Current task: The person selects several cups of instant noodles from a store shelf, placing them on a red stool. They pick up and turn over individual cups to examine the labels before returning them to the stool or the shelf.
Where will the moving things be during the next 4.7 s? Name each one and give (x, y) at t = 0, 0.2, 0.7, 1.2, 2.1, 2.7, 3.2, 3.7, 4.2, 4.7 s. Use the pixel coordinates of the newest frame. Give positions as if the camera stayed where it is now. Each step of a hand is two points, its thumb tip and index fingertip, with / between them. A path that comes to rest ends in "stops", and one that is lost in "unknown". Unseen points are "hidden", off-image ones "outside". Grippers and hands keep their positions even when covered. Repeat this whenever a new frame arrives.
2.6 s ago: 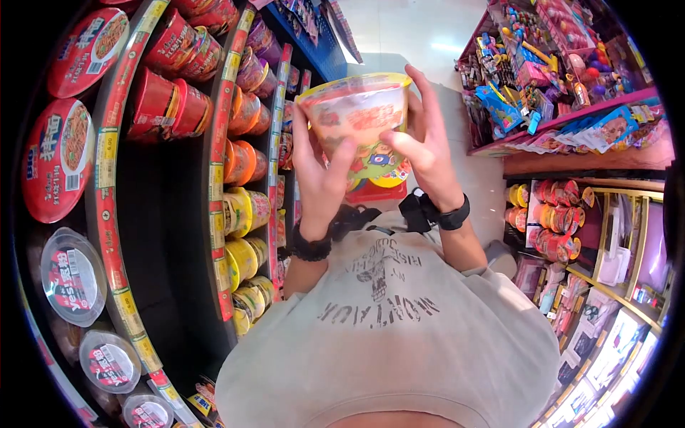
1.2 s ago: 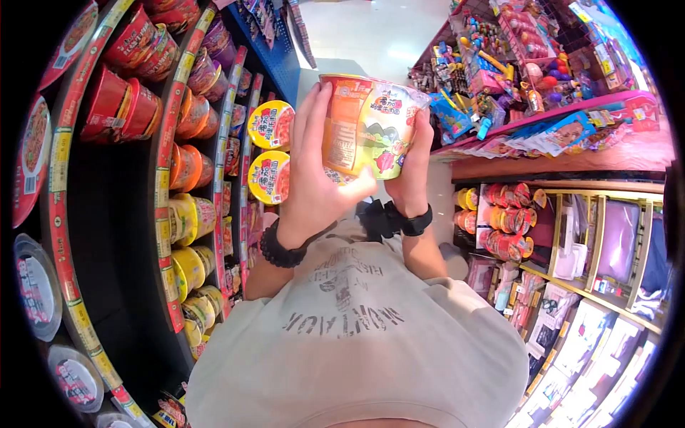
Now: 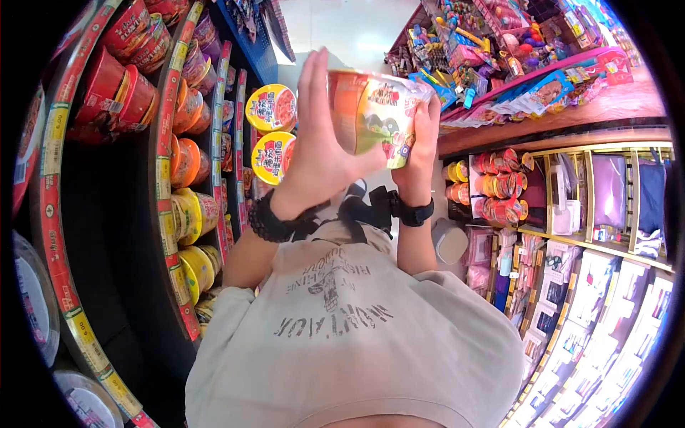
yellow-lidded instant noodle cup: (375, 118) (384, 118) (413, 130) (414, 142) (343, 132) (334, 150) (323, 154) (317, 168) (324, 181) (323, 201)
left hand: (376, 143)/(324, 55) (374, 133)/(319, 49) (408, 150)/(366, 59) (412, 170)/(377, 79) (339, 178)/(298, 108) (325, 193)/(290, 125) (322, 199)/(289, 140) (323, 212)/(280, 151) (315, 231)/(282, 163) (326, 246)/(267, 158)
right hand: (422, 104)/(416, 84) (431, 113)/(427, 91) (445, 133)/(455, 114) (437, 143)/(459, 124) (369, 133)/(400, 105) (359, 152)/(368, 119) (339, 193)/(358, 129) (329, 241)/(372, 118) (332, 239)/(370, 147) (337, 249)/(357, 157)

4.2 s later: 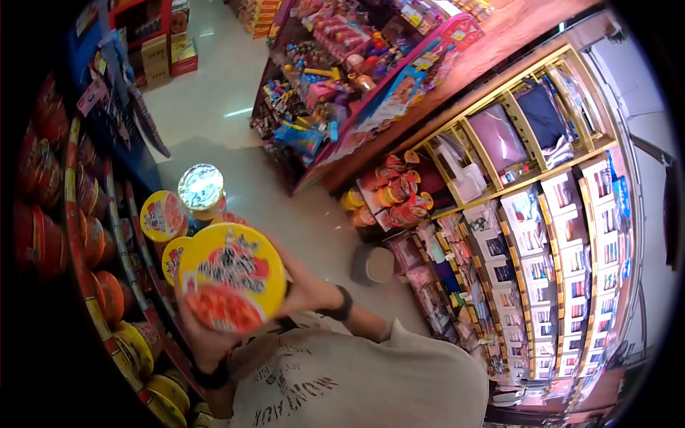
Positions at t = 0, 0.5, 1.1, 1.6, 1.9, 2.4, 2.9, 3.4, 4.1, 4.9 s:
yellow-lidded instant noodle cup: (230, 278) (236, 297) (308, 325) (240, 279) (264, 306) (187, 298) (166, 241) (177, 250) (154, 304) (178, 255)
left hand: (246, 323)/(190, 275) (260, 334)/(175, 279) (253, 323)/(172, 293) (280, 352)/(216, 408) (283, 359)/outside (145, 346)/(96, 302) (140, 291)/(142, 245) (148, 283)/(157, 241) (143, 311)/(144, 266) (172, 279)/(161, 238)
right hand: (262, 324)/(254, 231) (270, 331)/(247, 246) (296, 366)/(276, 263) (260, 265)/(256, 209) (280, 301)/(318, 256) (237, 354)/(214, 403) (281, 247)/(271, 208) (281, 233)/(274, 210) (261, 241)/(251, 225) (258, 241)/(248, 228)

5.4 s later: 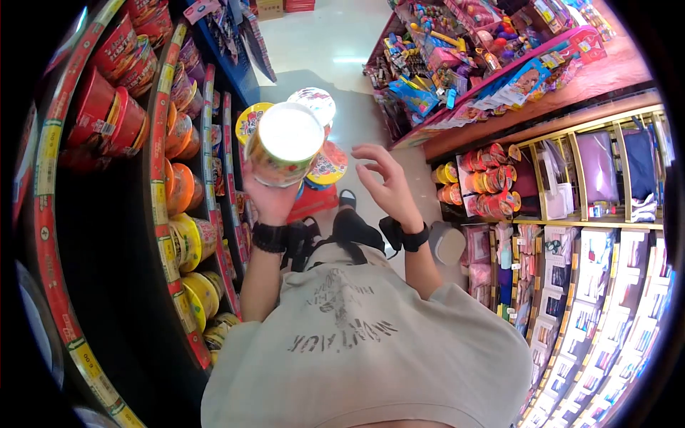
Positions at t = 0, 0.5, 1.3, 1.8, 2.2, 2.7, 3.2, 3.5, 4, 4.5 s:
yellow-lidded instant noodle cup: (286, 143) (278, 152) (317, 162) (338, 167) (326, 154) stops
left hand: (244, 157)/(268, 133) (253, 163)/(258, 137) (290, 182)/(293, 158) (354, 180)/(355, 149) (348, 167)/(338, 138) (335, 161)/(328, 147) (329, 162)/(329, 142) (325, 170)/(327, 146) (322, 171)/(321, 150) (292, 177)/(281, 155)
right hand: (359, 170)/(354, 155) (356, 175)/(351, 159) (381, 154)/(365, 146) (349, 151)/(343, 150) (359, 136)/(354, 141) (374, 126)/(368, 130) (368, 137)/(359, 129) (350, 158)/(335, 145) (341, 161)/(330, 146) (337, 172)/(322, 151)

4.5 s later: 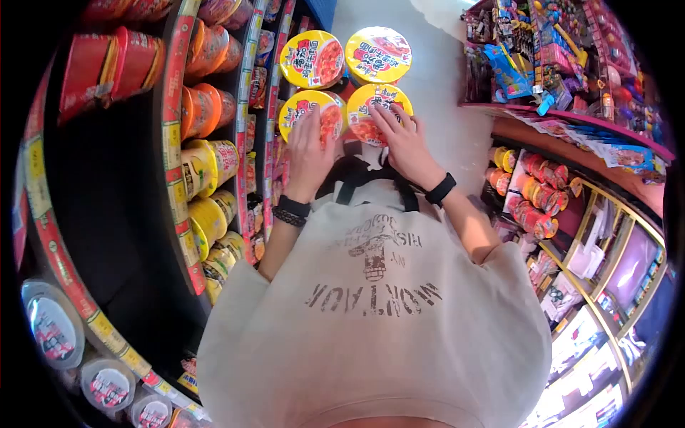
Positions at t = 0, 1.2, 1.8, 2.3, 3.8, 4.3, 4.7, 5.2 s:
left hand: (330, 136)/(323, 108) (316, 148)/(306, 124) (315, 145)/(310, 125) (317, 149)/(309, 125) (324, 135)/(321, 114) (325, 130)/(317, 109) (332, 131)/(323, 104) (333, 131)/(320, 103)
right hand: (384, 144)/(374, 116) (362, 145)/(362, 122) (366, 146)/(371, 120) (362, 142)/(367, 119) (360, 130)/(357, 110) (357, 128)/(362, 106) (355, 131)/(360, 103) (360, 128)/(366, 100)

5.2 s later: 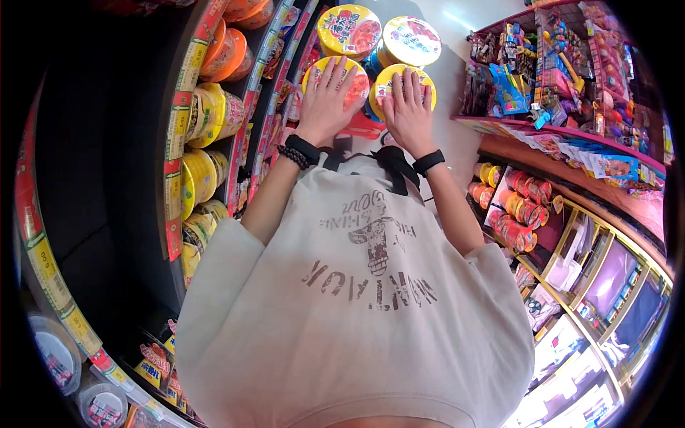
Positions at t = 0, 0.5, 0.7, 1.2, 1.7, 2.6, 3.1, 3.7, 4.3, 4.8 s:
yellow-lidded instant noodle cup: (404, 92) (404, 92) (404, 92) (404, 92) (404, 92) (404, 92) (404, 92) (403, 95) (411, 104) (440, 87)
yellow-lidded instant noodle cup: (336, 87) (336, 87) (336, 87) (336, 87) (336, 87) (336, 87) (336, 87) (336, 87) (317, 90) (369, 66)
left hand: (361, 97)/(355, 67) (362, 100)/(355, 68) (368, 110)/(357, 70) (350, 113)/(352, 75) (351, 112)/(355, 81) (353, 115)/(354, 78) (350, 118)/(354, 83) (354, 115)/(355, 83) (316, 100)/(300, 68) (346, 88)/(338, 58)
right hand: (387, 100)/(398, 75) (387, 100)/(398, 76) (386, 101)/(400, 75) (385, 113)/(396, 79) (386, 115)/(393, 82) (385, 114)/(399, 80) (384, 116)/(392, 82) (379, 117)/(392, 81) (433, 114)/(447, 100) (464, 105)/(454, 92)

